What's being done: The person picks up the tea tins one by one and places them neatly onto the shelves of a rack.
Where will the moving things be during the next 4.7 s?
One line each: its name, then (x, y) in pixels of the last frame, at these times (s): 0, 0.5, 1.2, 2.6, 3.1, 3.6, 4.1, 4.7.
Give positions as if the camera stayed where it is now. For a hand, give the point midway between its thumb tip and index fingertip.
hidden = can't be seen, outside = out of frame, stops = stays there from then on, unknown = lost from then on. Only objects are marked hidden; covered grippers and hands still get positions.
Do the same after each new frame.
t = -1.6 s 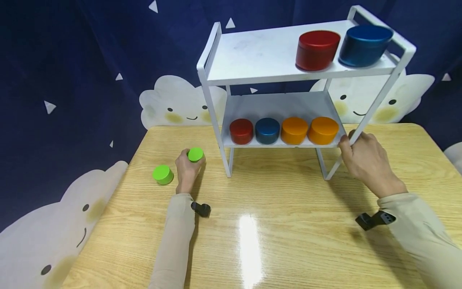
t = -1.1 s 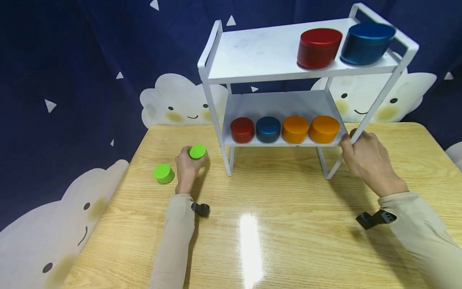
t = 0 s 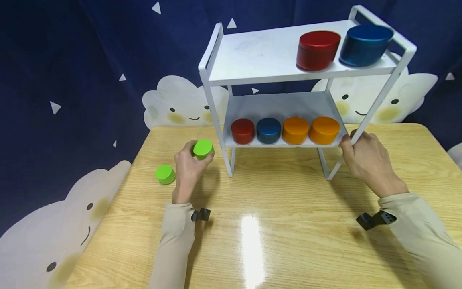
green round tea tin: (203, 149) (203, 150) (203, 150) (236, 122) (254, 102) (263, 81) (270, 66) (272, 50)
left hand: (208, 149) (208, 148) (209, 147) (242, 121) (260, 100) (268, 81) (276, 67) (277, 49)

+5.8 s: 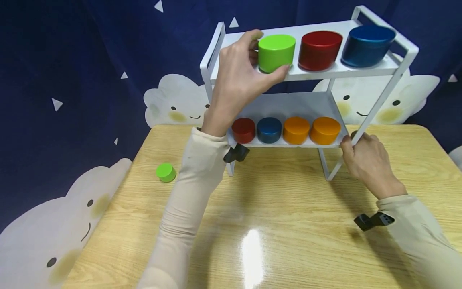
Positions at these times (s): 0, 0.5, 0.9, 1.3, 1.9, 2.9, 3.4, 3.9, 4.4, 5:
green round tea tin: (166, 172) (166, 172) (166, 172) (166, 172) (166, 172) (167, 172) (166, 172) (165, 172) (172, 167) (178, 132)

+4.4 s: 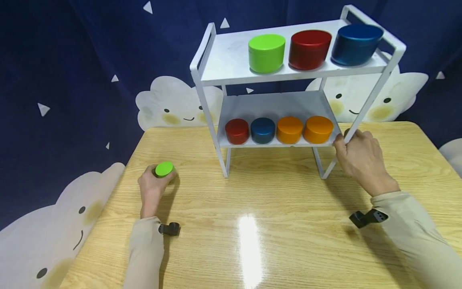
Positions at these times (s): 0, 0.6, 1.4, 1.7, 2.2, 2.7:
green round tea tin: (165, 170) (167, 135) (201, 72) (217, 51) (220, 55) (223, 56)
left hand: (168, 169) (174, 132) (215, 69) (228, 48) stops

